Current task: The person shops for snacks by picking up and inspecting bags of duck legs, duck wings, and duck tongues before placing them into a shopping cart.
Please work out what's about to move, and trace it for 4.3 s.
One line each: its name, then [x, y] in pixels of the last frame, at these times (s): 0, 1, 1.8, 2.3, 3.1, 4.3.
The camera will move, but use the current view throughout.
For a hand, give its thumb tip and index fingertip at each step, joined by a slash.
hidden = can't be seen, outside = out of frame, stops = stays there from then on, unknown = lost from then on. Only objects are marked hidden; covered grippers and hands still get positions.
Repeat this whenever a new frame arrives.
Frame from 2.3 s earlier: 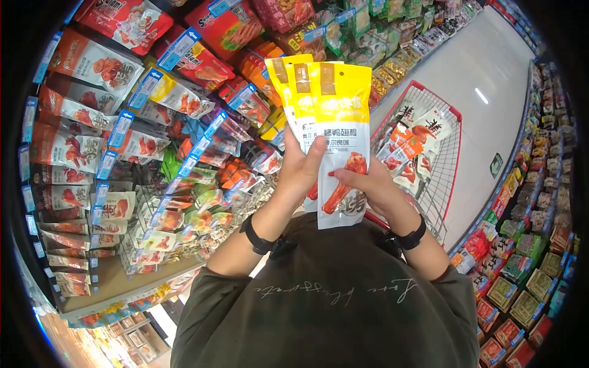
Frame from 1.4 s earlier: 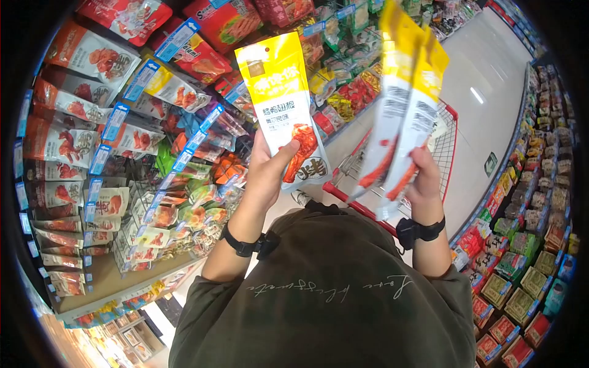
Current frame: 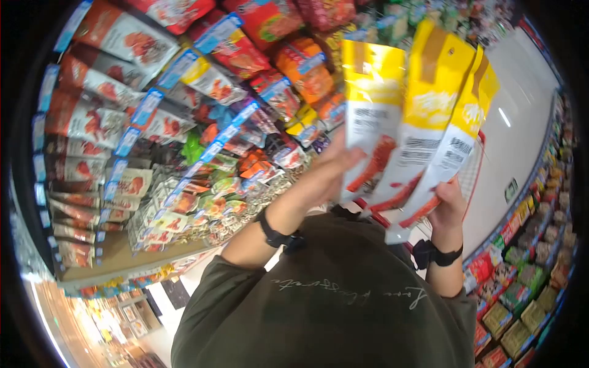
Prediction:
yellow and white duck wing packs: [434, 133] [350, 140] [494, 184] [447, 181] [427, 165] [427, 165]
yellow and white roast wing packs: [209, 79] [209, 79] [209, 79] [209, 79] [209, 79] [200, 91]
left hand: [359, 149]/[366, 119] [355, 157]/[356, 145] [288, 138]/[289, 133] [273, 145]/[274, 138] [229, 124]/[219, 118] [203, 87]/[195, 81]
right hand: [435, 187]/[423, 149] [366, 196]/[384, 150] [480, 196]/[483, 185] [442, 203]/[456, 209] [426, 195]/[424, 186] [276, 122]/[275, 112]

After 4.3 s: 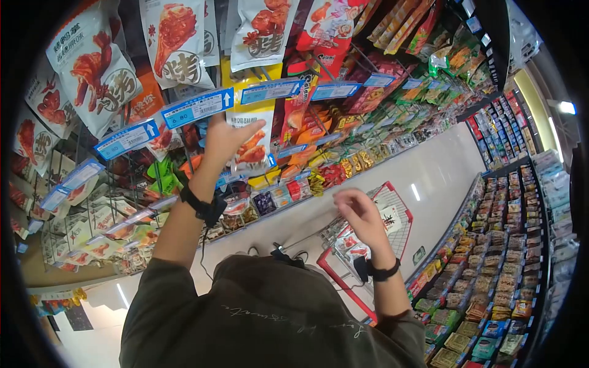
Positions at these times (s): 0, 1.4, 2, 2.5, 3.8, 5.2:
yellow and white roast wing packs: [250, 124] [389, 182] [418, 211] [365, 190] [420, 198] [369, 189]
yellow and white roast wing pack: hidden [319, 171] [333, 182] [342, 166] [337, 167] [346, 172]
left hand: [262, 124]/[244, 105] [324, 185]/[321, 171] [336, 186]/[333, 179] [351, 196]/[336, 171] [336, 183]/[332, 158] [354, 188]/[340, 162]
right hand: [340, 206]/[338, 196] [377, 205]/[387, 189] [422, 215]/[409, 210] [355, 218]/[364, 193] [430, 221]/[408, 195] [365, 197]/[372, 185]

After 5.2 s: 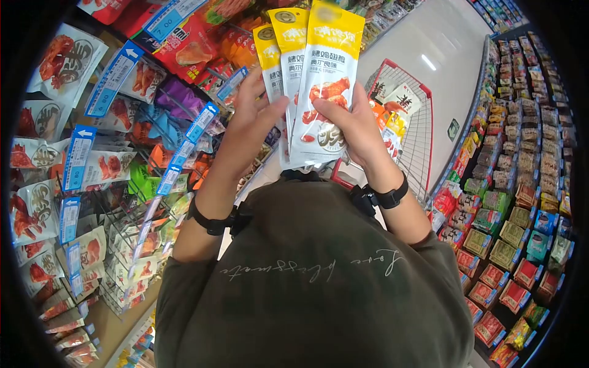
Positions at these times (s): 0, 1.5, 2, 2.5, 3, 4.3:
yellow and white roast wing packs: [329, 85] [419, 144] [447, 145] [445, 137] [413, 136] [413, 136]
left hand: [287, 100]/[266, 72] [303, 139]/[292, 119] [320, 153]/[302, 139] [339, 153]/[319, 140] [336, 160]/[316, 148] [174, 84]/[147, 79]
right hand: [318, 102]/[329, 79] [422, 153]/[430, 147] [451, 153]/[453, 146] [454, 148]/[457, 142] [436, 149]/[449, 147] [373, 160]/[364, 144]

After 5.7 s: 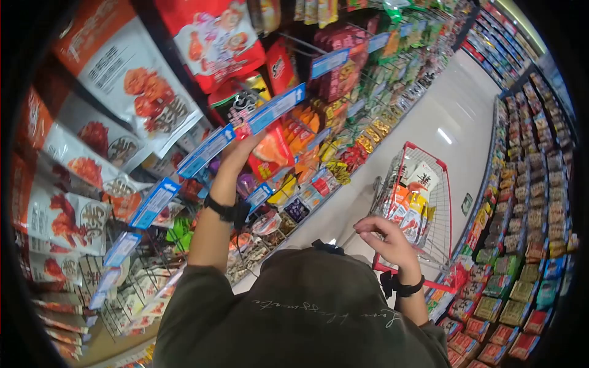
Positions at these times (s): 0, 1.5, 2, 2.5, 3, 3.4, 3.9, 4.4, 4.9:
red Salami drumstick packs: [256, 127] [387, 188] [443, 182] [434, 182] [442, 189] [445, 191] [403, 187] [402, 194] [449, 200]
red Salami drumstick pack: hidden [363, 197] [387, 191] [410, 196] [406, 199] [410, 202] stops
left hand: [263, 133]/[252, 121] [375, 207]/[371, 186] [391, 203]/[384, 188] [414, 211]/[409, 194] [405, 206]/[405, 200] [408, 207]/[409, 199] [422, 220]/[413, 202] [429, 225]/[414, 201] [418, 207]/[411, 192]
right hand: [362, 235]/[359, 227] [390, 221]/[386, 208] [454, 212]/[448, 205] [455, 220]/[449, 210] [472, 212]/[456, 206] [478, 218]/[463, 211] [461, 227]/[460, 213] [446, 237]/[443, 219] [477, 225]/[466, 213]

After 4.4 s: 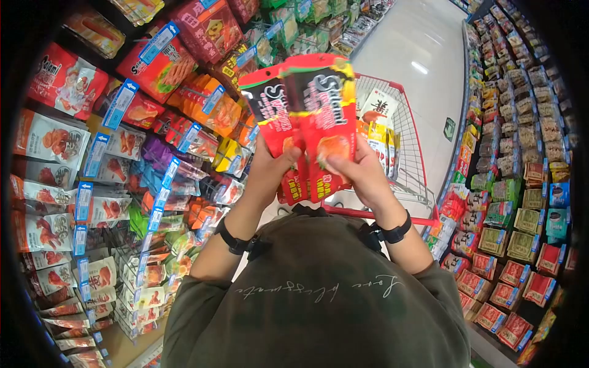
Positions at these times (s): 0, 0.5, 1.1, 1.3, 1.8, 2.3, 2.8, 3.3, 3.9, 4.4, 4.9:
red Salami drumstick packs: [324, 124] [392, 118] [313, 129] [297, 136] [389, 148] [380, 150] [377, 135] stops
red Salami drumstick pack: [274, 129] [269, 125] [292, 117] hidden hidden hidden hidden hidden hidden hidden hidden
red Salami duck tongue bags: [161, 64] [161, 64] [161, 64] [161, 64] [161, 64] [161, 64] [161, 64] [161, 64] [157, 66] [158, 69] [199, 67]
left hand: [297, 146]/[283, 124] [270, 129]/[270, 116] [307, 143]/[301, 117] [315, 144]/[313, 129] [322, 139]/[325, 138] [301, 144]/[303, 140] [208, 129]/[208, 126] [157, 77]/[132, 86] [159, 73]/[147, 74] [162, 74]/[156, 75] [198, 82]/[191, 79]
right hand: [332, 156]/[331, 135] [399, 133]/[370, 119] [327, 165]/[326, 134] [327, 175]/[334, 137] [404, 155]/[405, 147] [400, 162]/[406, 160] [355, 90]/[348, 80] [284, 81]/[271, 72] [257, 74]/[251, 69] [272, 66]/[265, 62] [275, 68]/[267, 61]

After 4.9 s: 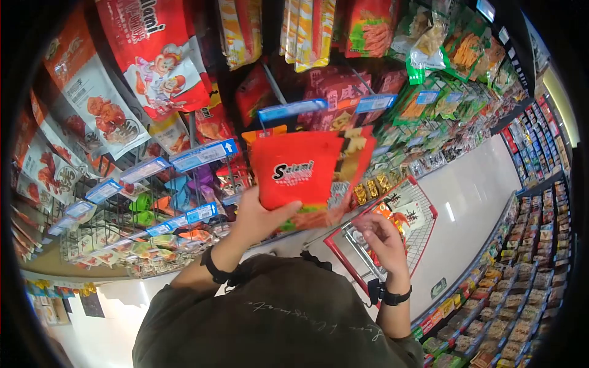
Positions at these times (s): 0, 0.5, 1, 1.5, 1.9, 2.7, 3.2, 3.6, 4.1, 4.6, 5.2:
red Salami duck tongue bags: [306, 177] [357, 201] [396, 203] [456, 226] [449, 224] [370, 208] [452, 250] [451, 249] [376, 211] [466, 252] [465, 258]
red Salami duck tongue bag: hidden hidden [351, 188] [359, 188] [363, 191] [340, 163] [358, 184] [359, 186] [361, 202] hidden hidden
left hand: [297, 204]/[291, 188] [338, 208]/[338, 193] [347, 198]/[352, 187] [335, 193]/[339, 179] [339, 196]/[341, 181] [342, 209]/[346, 197] [336, 190]/[340, 185] [339, 190]/[344, 188] [351, 196]/[365, 210] [316, 172]/[349, 199] [317, 168]/[346, 195]
right hand: [362, 236]/[361, 220] [373, 229]/[384, 214] [410, 231]/[415, 217] [436, 245]/[425, 224] [439, 246]/[427, 228] [386, 236]/[391, 233] [431, 247]/[432, 240] [432, 248]/[428, 228] [397, 231]/[393, 216] [449, 246]/[448, 252] [446, 254]/[445, 261]

